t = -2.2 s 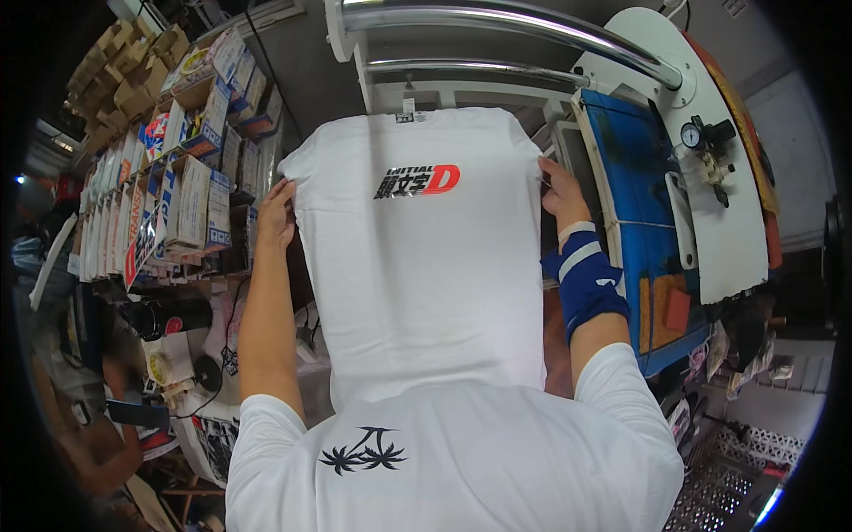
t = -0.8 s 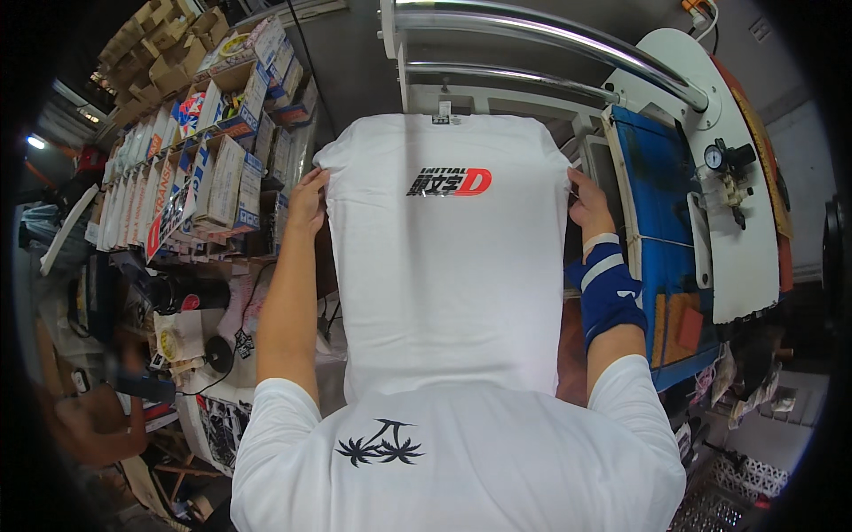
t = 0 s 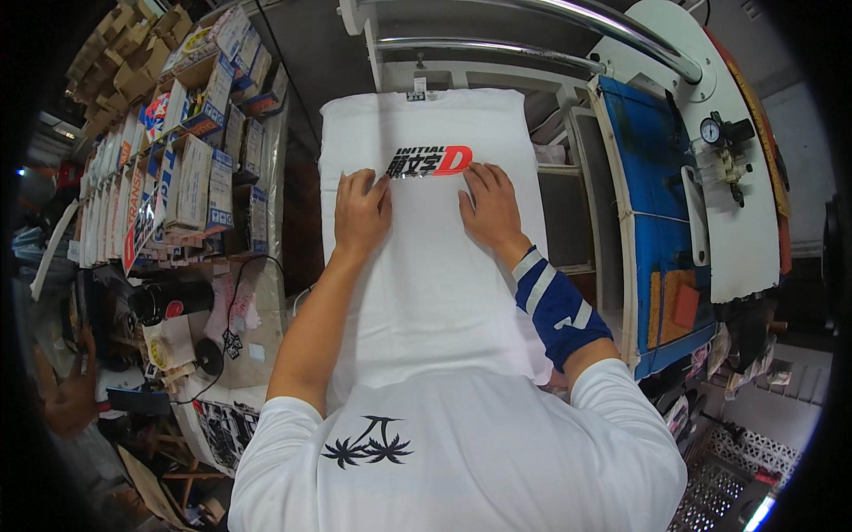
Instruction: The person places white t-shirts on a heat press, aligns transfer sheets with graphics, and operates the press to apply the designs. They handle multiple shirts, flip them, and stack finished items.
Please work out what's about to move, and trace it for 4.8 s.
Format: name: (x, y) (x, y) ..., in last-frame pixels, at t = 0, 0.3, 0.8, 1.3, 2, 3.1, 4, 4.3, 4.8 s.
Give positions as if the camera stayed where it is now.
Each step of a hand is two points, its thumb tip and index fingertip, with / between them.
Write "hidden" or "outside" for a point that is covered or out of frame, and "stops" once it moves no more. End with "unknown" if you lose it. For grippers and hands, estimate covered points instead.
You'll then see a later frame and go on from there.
left hand: (387, 194)/(386, 178) (387, 194)/(388, 178) (385, 193)/(388, 178) (323, 159)/(333, 162) (307, 153)/(306, 151) (386, 196)/(385, 177) (324, 165)/(336, 166) (303, 162)/(302, 161) (294, 185)/(294, 178)
right hand: (464, 195)/(469, 171) (464, 194)/(470, 171) (465, 193)/(470, 172) (528, 143)/(519, 147) (547, 144)/(543, 144) (462, 195)/(469, 170) (533, 147)/(522, 150) (550, 147)/(546, 146) (556, 170)/(560, 165)

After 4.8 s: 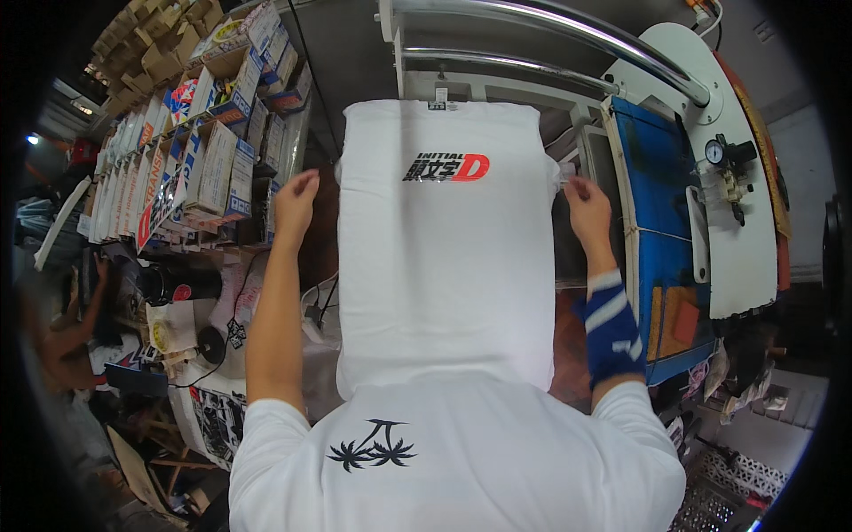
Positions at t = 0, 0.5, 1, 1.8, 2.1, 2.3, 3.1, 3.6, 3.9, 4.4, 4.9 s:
heat press head with blue plate: (686, 219) (686, 219) (686, 219) (686, 219) (686, 219) (686, 219) (686, 219) (687, 227) (676, 230) (575, 252) (467, 274)
left hand: (314, 179)/(315, 173) (343, 289)/(337, 276) (403, 196)/(400, 175) (408, 194)/(407, 175) (366, 153)/(365, 143) (337, 161)/(344, 162) (325, 303)/(328, 306) (366, 377)/(365, 374) (368, 381)/(368, 375) (354, 386)/(358, 389) (372, 421)/(374, 418)
right hand: (569, 185)/(573, 181) (686, 283)/(688, 280) (475, 199)/(486, 177) (477, 197)/(487, 178) (522, 159)/(527, 155) (547, 160)/(544, 164) (716, 281)/(718, 279) (723, 295)/(720, 301) (698, 299)/(701, 304) (587, 340)/(685, 330) (452, 351)/(548, 345)

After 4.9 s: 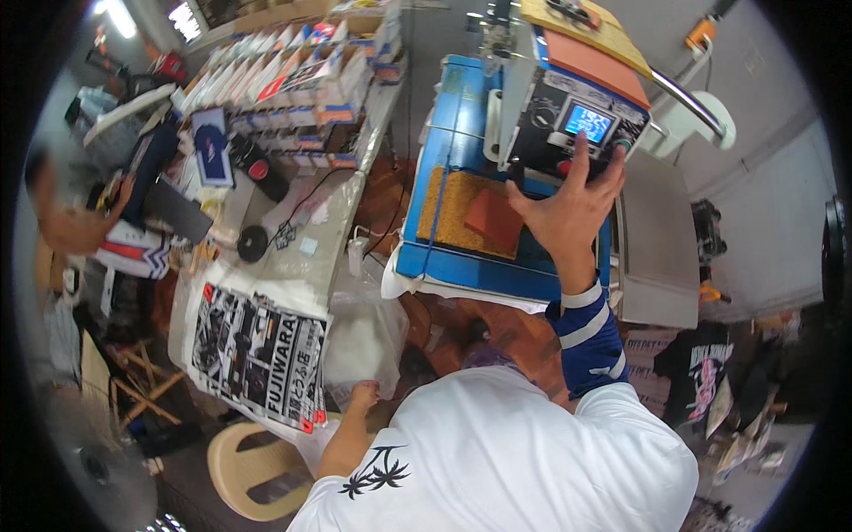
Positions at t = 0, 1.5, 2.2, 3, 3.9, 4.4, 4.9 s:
large clear transfer film: hidden outside outside outside outside (249, 512) (392, 367)
left hand: (377, 385)/(380, 384) outside outside outside outside outside outside

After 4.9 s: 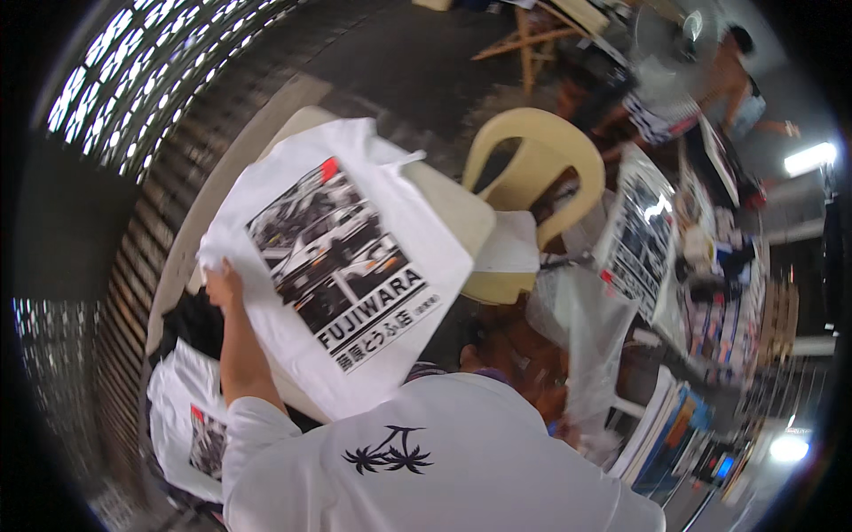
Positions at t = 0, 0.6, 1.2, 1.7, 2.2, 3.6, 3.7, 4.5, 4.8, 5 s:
white t-shirt with Fujiwara car print: (339, 266) (314, 231) (489, 307) (590, 400) (547, 481) (568, 528) (566, 525) (550, 526) outside outside
large clear transfer film: (592, 352) (562, 363) (584, 322) stops
left hand: (225, 259)/(208, 267) (259, 196)/(249, 185) (470, 367)/(474, 366) (523, 351)/(542, 333) (553, 457)/(558, 444) (603, 506)/(613, 510) (601, 501)/(610, 506) (591, 505)/(595, 500) (600, 521)/(605, 517) (610, 528)/(616, 525)
right hand: (579, 415)/(573, 409) (524, 397)/(519, 394) (537, 306)/(514, 302) (559, 448)/(560, 429) (576, 516)/(583, 510) outside outside outside outside outside

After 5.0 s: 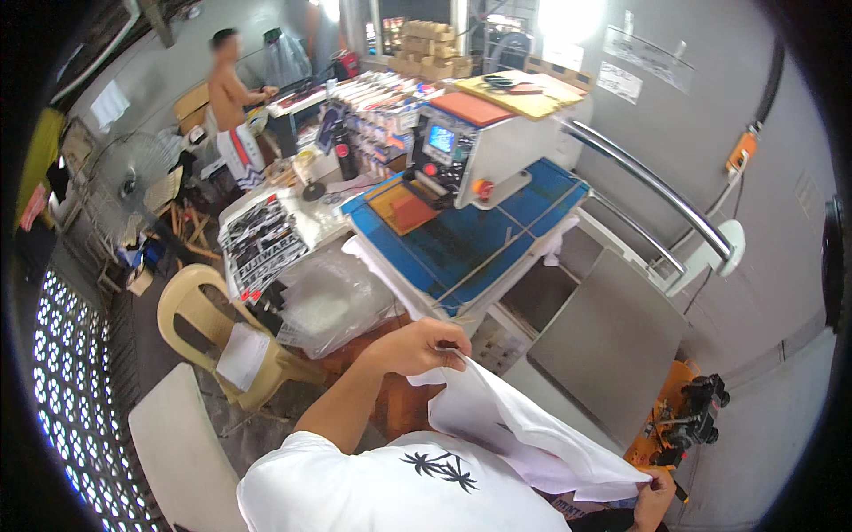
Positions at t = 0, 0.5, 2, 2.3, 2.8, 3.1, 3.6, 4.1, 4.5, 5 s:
white t-shirt with Fujiwara car print: (519, 432) (573, 397) (586, 369) (586, 369) (586, 369) (586, 369) (586, 369) (590, 371) (593, 371) (611, 384)
small clear transfer film: hidden (592, 421) (642, 305) (645, 308) (654, 315) (652, 344) (642, 406) (619, 481) (562, 521) (515, 464)
left hand: (460, 369)/(462, 357) (550, 293)/(551, 280) (587, 283)/(590, 272) (505, 356)/(510, 339) (492, 378)/(480, 379) (496, 383)/(491, 384) (498, 374)/(512, 360) (479, 375)/(482, 372) (466, 365)/(464, 367) (460, 200)/(433, 174)
right hand: (647, 485)/(647, 471) (704, 471)/(709, 461) (625, 309)/(624, 298) (622, 298)/(619, 289) (655, 312)/(659, 303) (720, 340)/(724, 336) (506, 370)/(517, 364) (632, 463)/(629, 466) (603, 490)/(596, 492) (523, 459)/(524, 457)

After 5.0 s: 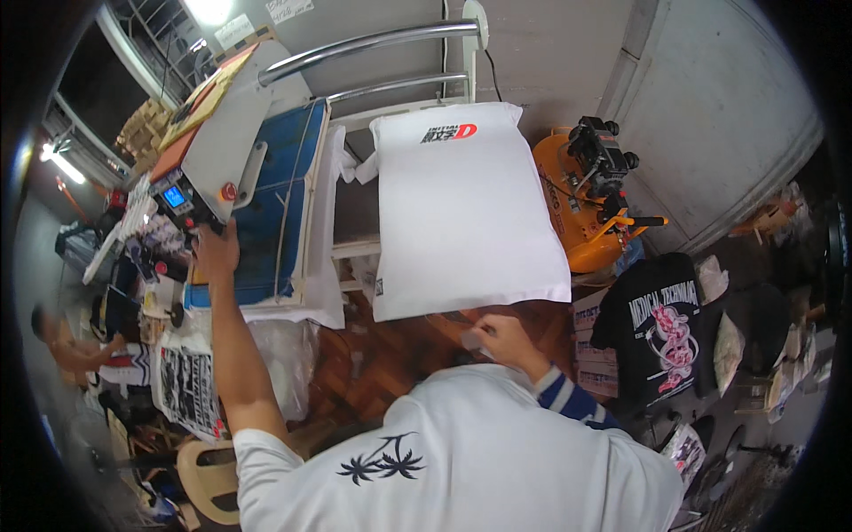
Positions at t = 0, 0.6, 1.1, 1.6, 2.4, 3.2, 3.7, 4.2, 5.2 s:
white t-shirt with small chest logo: (324, 273) (324, 273) (324, 273) (324, 273) (254, 231) (287, 234) (254, 92) (227, 107) (284, 61)
Initial D logo transfer sheet: hidden hidden (269, 179) (269, 179) (269, 179) (269, 179) (216, 192) (152, 214) hidden
heat press head with blue plate: (240, 193) (294, 203) (342, 186) (370, 155) stops
small clear transfer film: (475, 339) (383, 311) (293, 360) hidden hidden hidden hidden hidden hidden
left hand: (230, 217)/(202, 221) (373, 350)/(362, 328) (297, 367)/(282, 361) (261, 345)/(270, 344) (226, 318)/(235, 317) (202, 299)/(208, 298) (106, 161)/(109, 152) unknown
right hand: (475, 330)/(476, 327) (394, 294)/(394, 296) (368, 175)/(404, 135) (489, 121)/(539, 99) (531, 136)/(567, 126) (371, 269)/(378, 276) (264, 14)/(279, 9) unknown

